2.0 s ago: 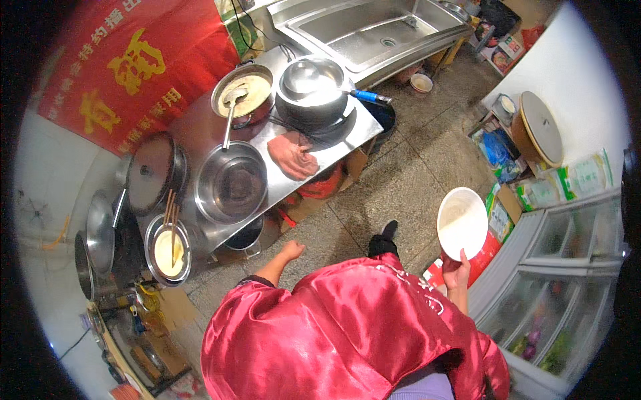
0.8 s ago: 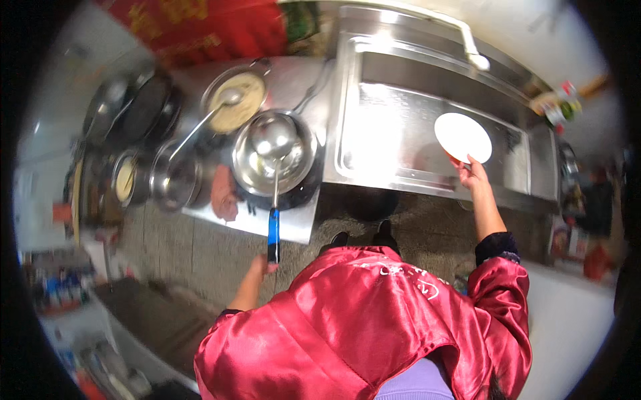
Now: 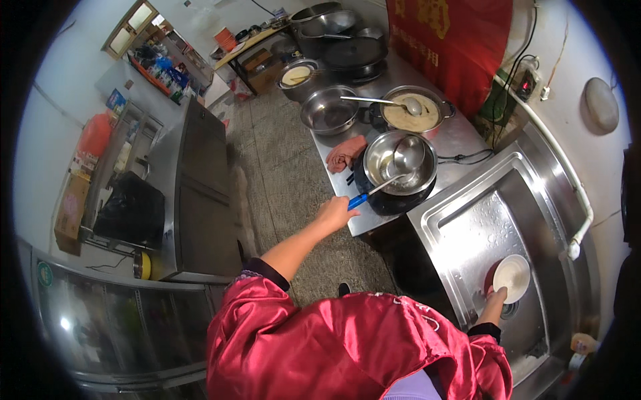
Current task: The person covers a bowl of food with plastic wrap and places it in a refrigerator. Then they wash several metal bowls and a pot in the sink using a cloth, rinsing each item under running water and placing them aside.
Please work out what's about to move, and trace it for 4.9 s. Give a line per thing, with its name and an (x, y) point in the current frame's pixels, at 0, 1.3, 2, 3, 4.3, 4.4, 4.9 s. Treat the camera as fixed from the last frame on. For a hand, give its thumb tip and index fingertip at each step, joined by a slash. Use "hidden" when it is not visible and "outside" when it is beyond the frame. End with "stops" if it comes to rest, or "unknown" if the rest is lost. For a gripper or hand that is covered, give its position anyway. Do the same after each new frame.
white bowl with red outside: (511, 279) (496, 249) stops
steel ladle with blue handle: (389, 181) (277, 176) (307, 146) hidden hidden hidden hidden
small shiny steel bowl: (400, 163) (400, 163) (400, 163) (400, 163) (405, 149) (402, 158) (392, 172)
left hand: (356, 211)/(343, 207) (272, 226)/(260, 214) (241, 247)/(238, 249) (231, 214)/(231, 218) (280, 162)/(282, 166) (281, 145)/(284, 151) (315, 110)/(319, 116)
right hand: (504, 282)/(502, 281) (263, 209)/(262, 212) (294, 150)/(295, 153) (317, 154)/(316, 156) (414, 188)/(417, 190) (412, 199)/(414, 199) (400, 222)/(401, 221)

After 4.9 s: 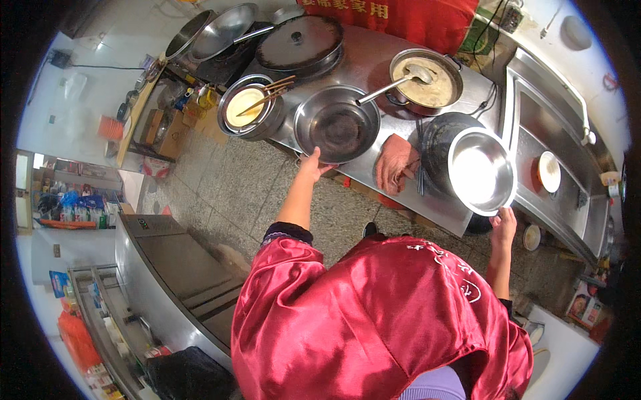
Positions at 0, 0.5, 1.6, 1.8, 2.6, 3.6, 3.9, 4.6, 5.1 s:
small shiny steel bowl: (481, 171) (479, 161) (456, 143) (454, 144) (453, 137) (455, 141) (454, 140) (468, 130) (553, 162)
large steel basin with dark bottom: (337, 125) (319, 154) (358, 174) (370, 163) (418, 118) (395, 124) (391, 124) (363, 137) (393, 135)
left hand: (316, 145)/(320, 147) (303, 180)/(307, 180) (321, 207)/(323, 203) (327, 195)/(328, 190) (362, 148)/(359, 144) (353, 157)/(346, 146) (351, 157)/(344, 147) (332, 175)/(329, 167) (358, 175)/(359, 170)
right hand: (503, 206)/(501, 205) (502, 196)/(501, 196) (479, 163)/(477, 164) (475, 163)/(474, 164) (463, 154)/(462, 156) (477, 160)/(469, 162) (478, 162)/(470, 163) (488, 158)/(486, 156) (558, 187)/(555, 188)

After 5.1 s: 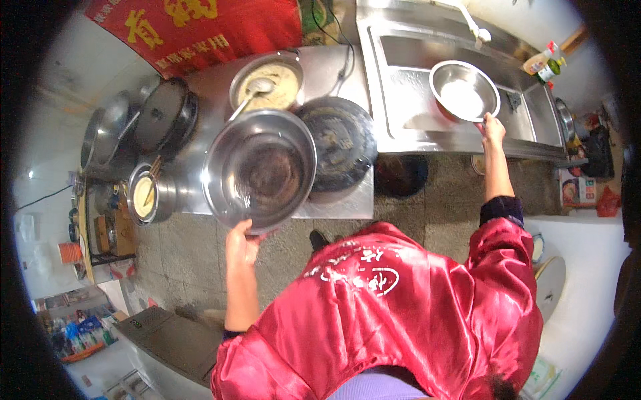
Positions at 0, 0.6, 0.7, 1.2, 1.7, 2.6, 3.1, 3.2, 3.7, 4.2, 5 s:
small shiny steel bowl: (465, 91) (473, 92) (475, 96) (495, 123) (506, 166) (495, 123) (528, 119) (531, 116) (530, 97) (540, 96) (543, 96)
large steel basin with dark bottom: (260, 171) (314, 132) (318, 132) (368, 120) stops
left hand: (251, 221)/(255, 213) (315, 172)/(309, 171) (313, 171)/(311, 171) (345, 82)/(337, 68) outside (446, 52)/(433, 48) (520, 115)/(517, 123) (522, 114)/(518, 122) (522, 95)/(520, 103) (533, 94)/(530, 102) (537, 96)/(536, 104)
right hand: (485, 112)/(483, 115) (498, 115)/(497, 117) (499, 119)/(498, 120) (515, 150)/(515, 153) (522, 195)/(521, 195) (516, 152)/(514, 151) (538, 144)/(538, 148) (541, 142)/(540, 146) (564, 104)/(558, 109) (546, 37)/(542, 39) (545, 38)/(542, 39)

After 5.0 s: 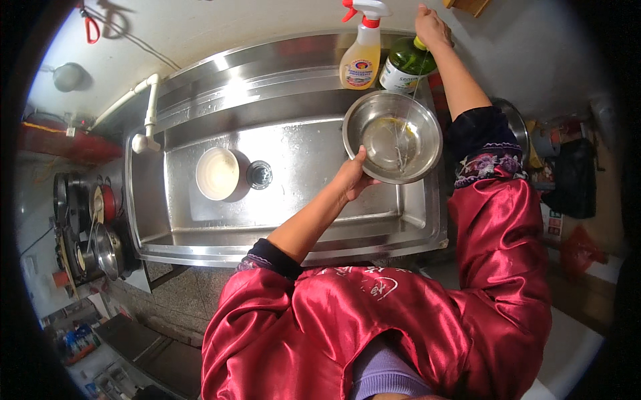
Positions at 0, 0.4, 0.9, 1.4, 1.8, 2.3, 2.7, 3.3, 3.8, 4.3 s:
small shiny steel bowl: (393, 137) (361, 161) (222, 264) (202, 343) (212, 363) (193, 352) (166, 328) (150, 302) (147, 256) (151, 208)
pink dishcloth: hidden hidden (130, 291) (130, 291) (124, 281) (135, 288) (137, 363) (127, 325) (142, 307) (117, 277)
left hand: (363, 146)/(375, 156) (332, 180)/(348, 184) (233, 292)/(236, 281) (219, 358)/(219, 351) (225, 381)/(226, 369) (204, 367)/(208, 360) (183, 346)/(184, 343) (154, 322)/(160, 310) (137, 275)/(153, 264) (140, 239)/(148, 231)
right hand: (423, 7)/(429, 12) (482, 50)/(469, 38) (346, 175)/(343, 176) (215, 282)/(215, 277) (147, 282)/(141, 272) (143, 271)/(138, 268) (167, 348)/(163, 350) (150, 305)/(144, 304) (179, 286)/(166, 284) (163, 260)/(153, 254)

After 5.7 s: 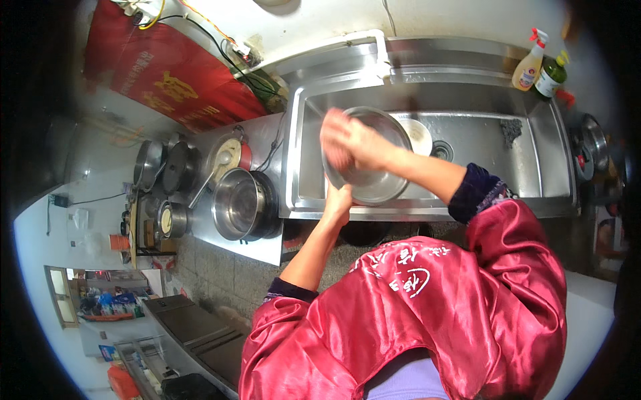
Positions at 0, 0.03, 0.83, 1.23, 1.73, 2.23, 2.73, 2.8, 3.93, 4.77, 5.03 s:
small shiny steel bowl: (368, 157) (369, 156) (347, 139) (343, 146) (340, 146) (337, 160) (342, 155) (349, 157) (361, 169) (335, 175) (337, 188)
pink dishcloth: (338, 143) (335, 160) (321, 161) (356, 118) (349, 127) (363, 144) (352, 176) (345, 186) (329, 180) (407, 177) (425, 174)
left hand: (356, 180)/(345, 161) (356, 179)/(346, 160) (336, 180)/(334, 170) (333, 184)/(338, 182) (329, 182)/(332, 175) (310, 179)/(310, 174) (327, 181)/(314, 172) (327, 177)/(314, 172) (337, 190)/(324, 169) (327, 184)/(333, 183) (331, 195)/(341, 194)
right hand: (344, 152)/(329, 131) (343, 161)/(323, 146) (316, 176)/(306, 171) (356, 128)/(363, 106) (347, 150)/(342, 138) (382, 176)/(367, 173) (350, 177)/(346, 170) (345, 182)/(340, 174) (331, 178)/(320, 169) (394, 167)/(393, 171) (411, 163)/(407, 167)

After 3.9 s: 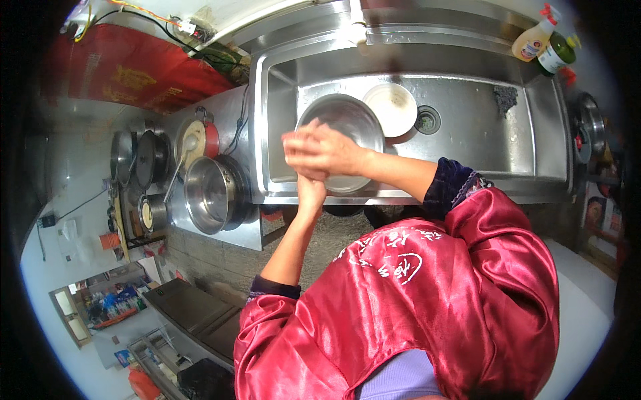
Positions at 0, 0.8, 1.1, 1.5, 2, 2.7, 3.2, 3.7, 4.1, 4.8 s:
small shiny steel bowl: (340, 140) (312, 143) (316, 156) (314, 159) (316, 156) (372, 125) (375, 120) (380, 123) stops
pink dishcloth: (306, 155) (390, 141) (409, 137) (400, 135) (394, 123) (365, 127) (390, 116) (382, 129) (388, 130) (388, 130)
left hand: (315, 169)/(299, 147) (305, 156)/(311, 153) (311, 166)/(321, 163) (312, 168)/(324, 170) (323, 169)/(328, 164) (356, 156)/(338, 147) (363, 137)/(353, 145) (302, 205)/(300, 200) (223, 279)/(228, 277) (206, 288)/(207, 288)
right hand: (308, 161)/(294, 153) (376, 136)/(375, 140) (395, 132)/(390, 135) (388, 131)/(384, 125) (380, 119)/(374, 114) (369, 126)/(352, 113) (390, 119)/(376, 105) (371, 132)/(365, 119) (313, 153)/(315, 152) (196, 222)/(199, 222)

